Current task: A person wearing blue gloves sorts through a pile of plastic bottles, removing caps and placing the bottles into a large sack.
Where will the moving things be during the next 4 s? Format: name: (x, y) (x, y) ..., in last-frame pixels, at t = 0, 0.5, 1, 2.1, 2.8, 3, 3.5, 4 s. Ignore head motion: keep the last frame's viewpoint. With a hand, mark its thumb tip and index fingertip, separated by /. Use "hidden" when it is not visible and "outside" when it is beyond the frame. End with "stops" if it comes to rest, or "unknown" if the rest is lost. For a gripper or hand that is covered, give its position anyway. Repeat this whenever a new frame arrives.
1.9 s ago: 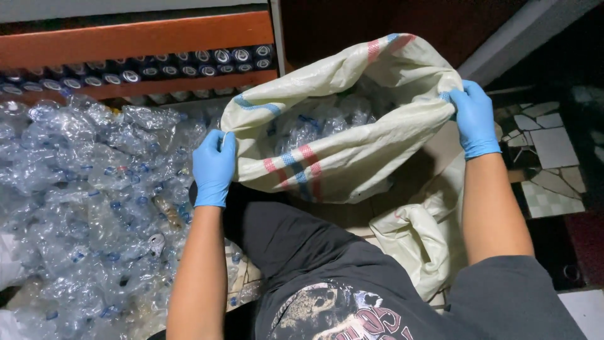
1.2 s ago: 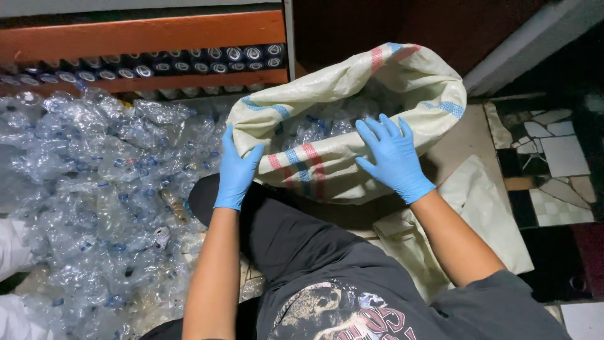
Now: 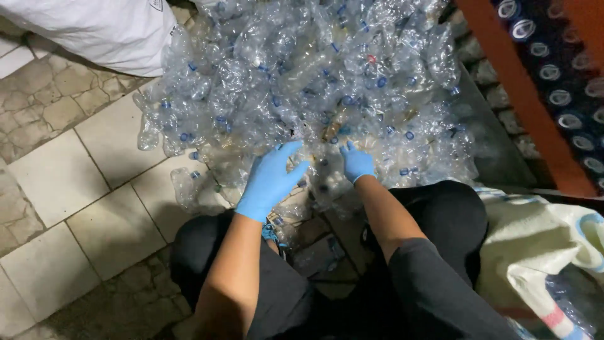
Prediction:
clear plastic bottle with blue neck ring: hidden (348, 146) (317, 178) (354, 236) (342, 213) (340, 217) (369, 268) (368, 228)
left hand: (307, 164)/(301, 147) (312, 165)/(305, 150) (341, 192)/(353, 179) (354, 242)/(362, 243) (357, 241)/(343, 217) (347, 237)/(339, 228) (365, 256)/(378, 260) (390, 260)/(368, 217)
right hand: (350, 161)/(341, 147) (356, 144)/(357, 146) (340, 238)/(342, 217) (384, 205)/(350, 184) (327, 201)/(335, 186) (325, 195)/(337, 183) (402, 219)/(382, 234) (385, 171)/(379, 183)

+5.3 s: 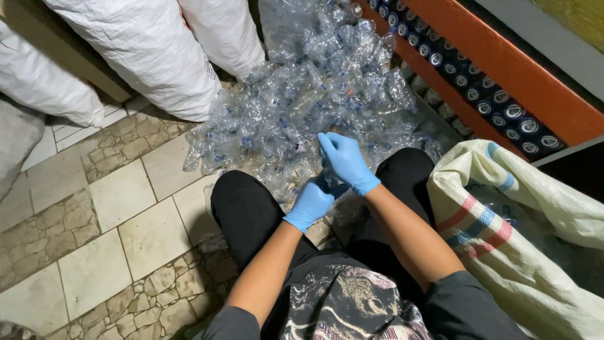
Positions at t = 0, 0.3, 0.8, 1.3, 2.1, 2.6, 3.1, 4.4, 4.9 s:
clear plastic bottle with blue neck ring: (329, 178) (330, 189) (333, 178) (329, 171) (330, 183) (330, 168) (439, 181) hidden hidden
left hand: (339, 190)/(338, 189) (307, 184)/(351, 204) (347, 195)/(344, 183) (335, 186)/(338, 178) (340, 205)/(338, 191) (353, 190)/(350, 180) (415, 208)/(426, 162) (285, 151)/(283, 141) (282, 151)/(281, 149)
right hand: (318, 137)/(324, 156) (372, 120)/(330, 130) (316, 134)/(322, 157) (317, 131)/(322, 150) (327, 131)/(328, 162) (331, 128)/(325, 149) (482, 137)/(459, 149) (328, 150)/(332, 151) (338, 175)/(345, 162)

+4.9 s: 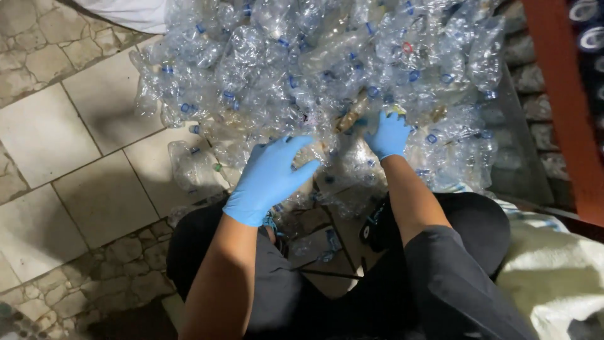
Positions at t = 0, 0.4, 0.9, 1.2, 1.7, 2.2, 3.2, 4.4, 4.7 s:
clear plastic bottle with blue neck ring: hidden (369, 120) (346, 217) (363, 269) (346, 212) (353, 254) (357, 249) (348, 227) (349, 226)
left hand: (317, 161)/(310, 141) (336, 164)/(319, 149) (356, 198)/(365, 188) (363, 256)/(380, 266) (355, 232)/(359, 219) (358, 252)/(363, 251) (369, 261)/(367, 260) (359, 251)/(359, 247) (358, 252)/(359, 245)
right hand: (366, 134)/(380, 117) (366, 128)/(382, 112) (376, 220)/(375, 200) (398, 223)/(361, 203) (347, 175)/(347, 184) (389, 214)/(357, 221) (372, 203)/(340, 197) (340, 177)/(342, 196) (347, 177)/(347, 195)

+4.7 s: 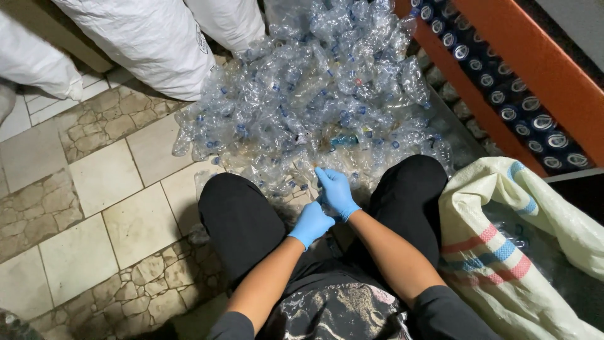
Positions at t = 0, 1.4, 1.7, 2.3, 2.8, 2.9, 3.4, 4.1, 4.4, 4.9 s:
clear plastic bottle with blue neck ring: (324, 202) (334, 209) (442, 191) outside hidden hidden hidden hidden hidden hidden
clear plastic bottle with blue neck ring: hidden hidden hidden hidden hidden hidden hidden (345, 123) (345, 113) (326, 138)
left hand: (330, 217)/(332, 214) (314, 185)/(341, 204) (305, 186)/(325, 197) (314, 191)/(332, 205) (314, 180)/(329, 186) (317, 173)/(328, 173) (297, 139)/(294, 134) (310, 150)/(306, 147) (313, 152)/(307, 134) (322, 163)/(312, 150)
right hand: (318, 168)/(321, 184) (360, 150)/(341, 170) (543, 159)/(504, 158) outside outside outside (346, 127)/(354, 116) (347, 128)/(348, 125) (345, 110)/(352, 100) (341, 125)/(343, 115)

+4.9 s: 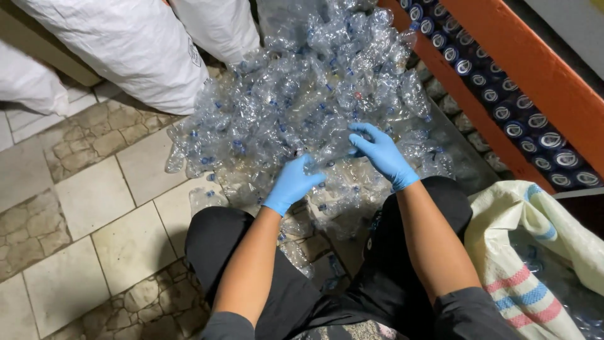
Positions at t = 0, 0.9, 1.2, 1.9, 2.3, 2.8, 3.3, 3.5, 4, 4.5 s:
clear plastic bottle with blue neck ring: (330, 151) (330, 151) (332, 176) (332, 169) (341, 200) (328, 162) (325, 162) (331, 159) (382, 161) outside
left hand: (326, 177)/(316, 162) (332, 171)/(322, 172) (327, 176)/(342, 200) (337, 177)/(337, 183) (327, 212)/(336, 233) (346, 176)/(336, 178) (327, 174)/(325, 169) (327, 166)/(325, 157) (317, 165)/(313, 148) (313, 193)/(309, 169)
right hand: (347, 139)/(348, 129) (324, 139)/(329, 130) (350, 149)/(324, 132) (328, 150)/(324, 134) (366, 196)/(324, 166) (323, 155)/(322, 139) (320, 151)/(323, 145) (332, 145)/(333, 132) (399, 150)/(406, 129) outside

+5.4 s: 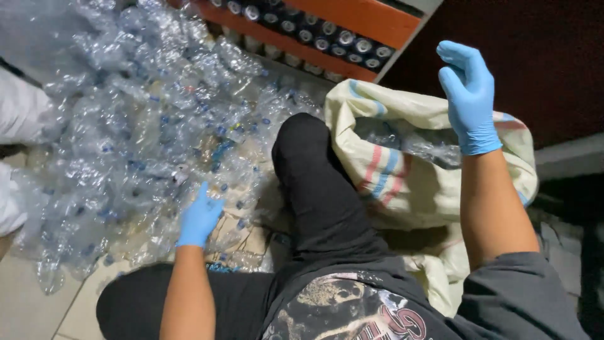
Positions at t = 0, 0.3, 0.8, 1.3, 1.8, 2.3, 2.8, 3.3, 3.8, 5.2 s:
clear plastic bottle with blue neck ring: hidden hidden hidden (214, 142) (175, 168) (190, 209) (186, 221) (199, 214) (192, 209) (90, 213)
left hand: (220, 205)/(203, 183) (220, 208)/(207, 194) (213, 207)/(205, 196) (205, 196)/(197, 187) (204, 188)/(194, 181) (218, 221)/(215, 213) (212, 220)/(221, 231) (176, 216)/(217, 216) (173, 209)/(203, 211) (114, 202)/(82, 192)
right hand: (446, 76)/(445, 48) (251, 74)/(239, 60) (237, 140)/(240, 139) (215, 140)/(219, 136) (165, 146)/(173, 149) (167, 208)/(168, 204) (173, 211)/(156, 206) (174, 188)/(174, 182) (165, 195)/(169, 190) (182, 157)/(169, 149)

